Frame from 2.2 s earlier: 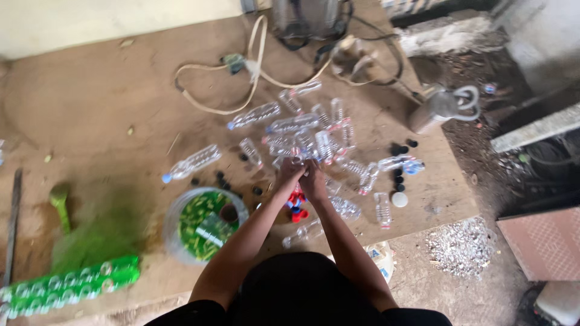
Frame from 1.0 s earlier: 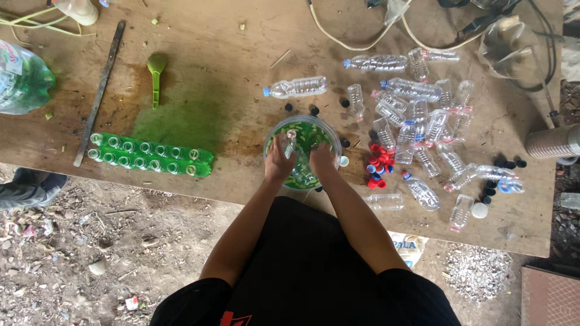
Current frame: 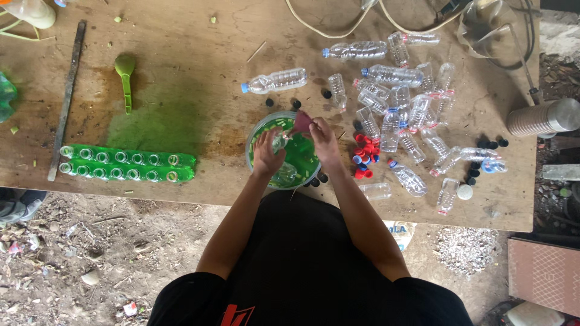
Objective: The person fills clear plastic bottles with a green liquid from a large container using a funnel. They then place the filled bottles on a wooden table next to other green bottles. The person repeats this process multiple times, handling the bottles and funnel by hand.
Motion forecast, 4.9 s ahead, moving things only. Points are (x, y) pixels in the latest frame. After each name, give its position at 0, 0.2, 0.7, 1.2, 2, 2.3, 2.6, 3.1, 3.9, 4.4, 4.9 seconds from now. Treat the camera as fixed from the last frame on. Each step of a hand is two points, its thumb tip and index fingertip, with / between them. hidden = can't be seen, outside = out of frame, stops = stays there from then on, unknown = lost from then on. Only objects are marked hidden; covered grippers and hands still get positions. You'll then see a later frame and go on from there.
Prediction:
maroon funnel: (302, 122) (290, 122) (271, 133) (267, 132) (265, 133) (264, 133) (264, 135) (272, 136) stops
clear plastic scoop cup: (286, 173) (286, 173) (286, 173) (286, 163) (285, 151) (287, 150) (296, 140) (304, 136) (295, 135) (294, 133) (296, 130)
left hand: (280, 149)/(279, 127) (285, 146)/(278, 127) (279, 141)/(272, 129) (276, 141)/(270, 131) (275, 139)/(269, 130) (274, 139)/(268, 129) (274, 139)/(269, 130) (282, 142)/(276, 132) (286, 141)/(282, 130) stops
right hand: (308, 128)/(308, 128) (294, 135)/(293, 132) (294, 131)/(294, 121) (280, 173)/(282, 150) (284, 159)/(295, 144) (285, 156)/(295, 143) (293, 142)/(302, 133) (306, 133)/(308, 127) (297, 133)/(298, 130) (298, 129)/(303, 126) (299, 128)/(304, 125)

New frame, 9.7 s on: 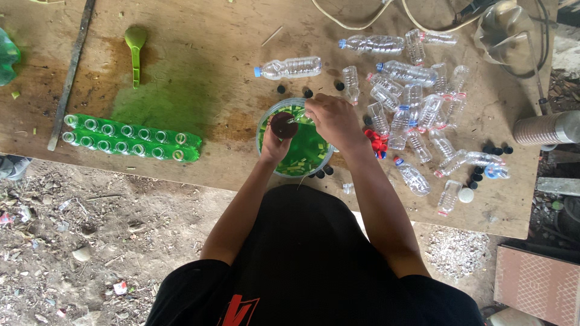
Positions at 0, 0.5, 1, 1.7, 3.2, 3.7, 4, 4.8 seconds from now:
clear plastic scoop cup: (304, 115) (302, 116) (302, 114) (303, 114) (311, 134) (298, 135) (295, 141) (312, 111)
left hand: (293, 130)/(288, 119) (294, 131)/(289, 118) (295, 129)/(289, 118) (296, 130)/(291, 120) (289, 130)/(288, 118) (288, 122)/(278, 112) (286, 124)/(272, 111) (287, 127)/(271, 112)
right hand: (305, 113)/(310, 110) (307, 113)/(307, 108) (309, 112)/(309, 109) (308, 112)/(310, 111) (312, 128)/(315, 120) (298, 138)/(303, 127) (296, 144)/(299, 136) (318, 111)/(318, 108)

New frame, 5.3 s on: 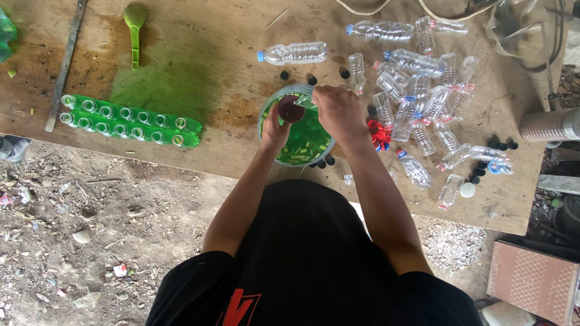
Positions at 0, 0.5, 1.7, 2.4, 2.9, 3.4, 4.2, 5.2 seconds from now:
small clear plastic bottle: hidden hidden hidden hidden hidden (286, 115) (286, 110) (182, 139)
maroon funnel: (291, 108) (290, 109) (292, 110) (291, 110) (293, 110) (315, 99) hidden (287, 113)
clear plastic scoop cup: (308, 101) (307, 101) (309, 104) (310, 106) (293, 140) stops
left hand: (291, 118)/(277, 102) (293, 119)/(285, 102) (294, 119)/(288, 102) (294, 118)/(287, 103) (292, 117)/(282, 104) (294, 118)/(290, 106) (293, 109)/(290, 98) (182, 143)/(167, 134)
right hand: (319, 98)/(318, 100) (321, 99)/(319, 101) (323, 101)/(319, 100) (317, 104)/(320, 100) (294, 126)/(308, 101) (301, 108)/(320, 82) (288, 126)/(293, 100) (185, 147)/(171, 131)

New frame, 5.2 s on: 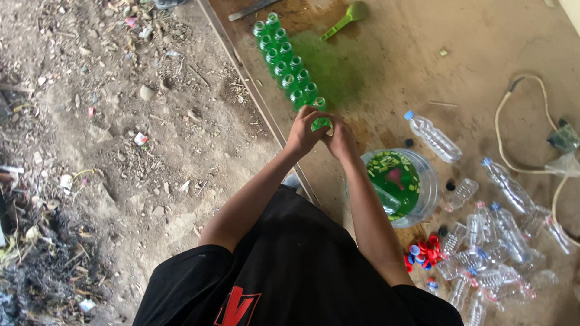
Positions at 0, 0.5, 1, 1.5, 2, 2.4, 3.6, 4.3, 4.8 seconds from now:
small clear plastic bottle: (320, 123) (305, 124) (305, 122) (312, 122) (306, 130) stops
small clear plastic bottle: (453, 240) (453, 240) (453, 240) (453, 240) (453, 240) (453, 240) (453, 240) (440, 242) (428, 242)
left hand: (327, 129)/(326, 115) (305, 134)/(299, 119) (304, 138)/(299, 122) (309, 131)/(308, 134) (381, 149)/(386, 148) (420, 228)/(428, 232) (447, 271)/(448, 270) (449, 267)/(466, 272) (446, 262)/(460, 263)
right hand: (320, 132)/(325, 114) (302, 128)/(307, 118) (302, 128)/(309, 116) (314, 125)/(322, 110) (387, 152)/(389, 147) (428, 237)/(431, 232) (446, 292)/(447, 285) (433, 266)/(439, 262) (443, 270)/(450, 265)

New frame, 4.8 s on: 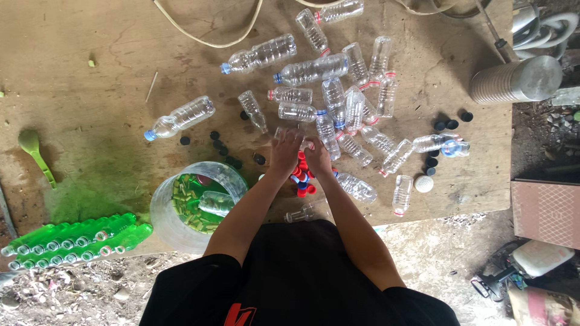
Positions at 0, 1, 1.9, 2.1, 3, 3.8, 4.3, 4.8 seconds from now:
maroon funnel: (205, 180) (205, 180) (195, 163) (200, 160) (200, 166) (175, 196) (159, 208) (167, 193)
small clear plastic bottle: (292, 137) (204, 162) (191, 183) (193, 180) (186, 184) (201, 189) hidden hidden
left hand: (296, 148)/(302, 134) (201, 189)/(175, 174) (180, 206)/(156, 200) (182, 202)/(157, 195) (171, 206)/(149, 196) (186, 203)/(171, 190) (185, 199)/(172, 188) (175, 197)/(161, 191)
right hand: (308, 148)/(308, 137) (229, 178)/(221, 173) (201, 181)/(191, 167) (201, 173)/(190, 156) (192, 181)/(200, 166) (168, 213)/(170, 204) (151, 230)/(150, 210) (202, 195)/(193, 180)

